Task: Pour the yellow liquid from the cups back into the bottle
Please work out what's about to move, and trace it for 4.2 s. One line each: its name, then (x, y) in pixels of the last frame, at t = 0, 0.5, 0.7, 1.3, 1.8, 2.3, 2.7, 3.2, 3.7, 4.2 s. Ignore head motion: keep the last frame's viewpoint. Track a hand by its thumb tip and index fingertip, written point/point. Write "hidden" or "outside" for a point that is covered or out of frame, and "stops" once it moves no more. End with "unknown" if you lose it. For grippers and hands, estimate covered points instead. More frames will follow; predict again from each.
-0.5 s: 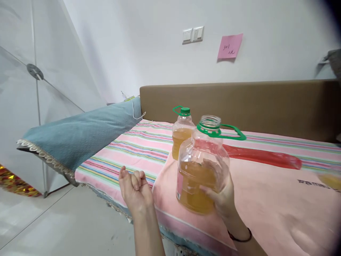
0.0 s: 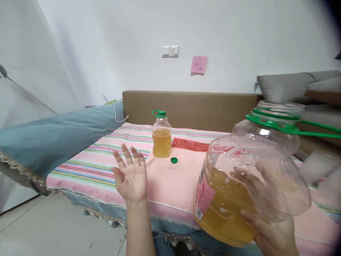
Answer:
uncapped plastic bottle with green handle: (250, 181) outside outside outside outside outside outside outside outside outside
left hand: (113, 163)/(117, 154) (180, 156)/(198, 146) (226, 169)/(243, 163) outside outside outside outside outside outside (315, 255)/outside

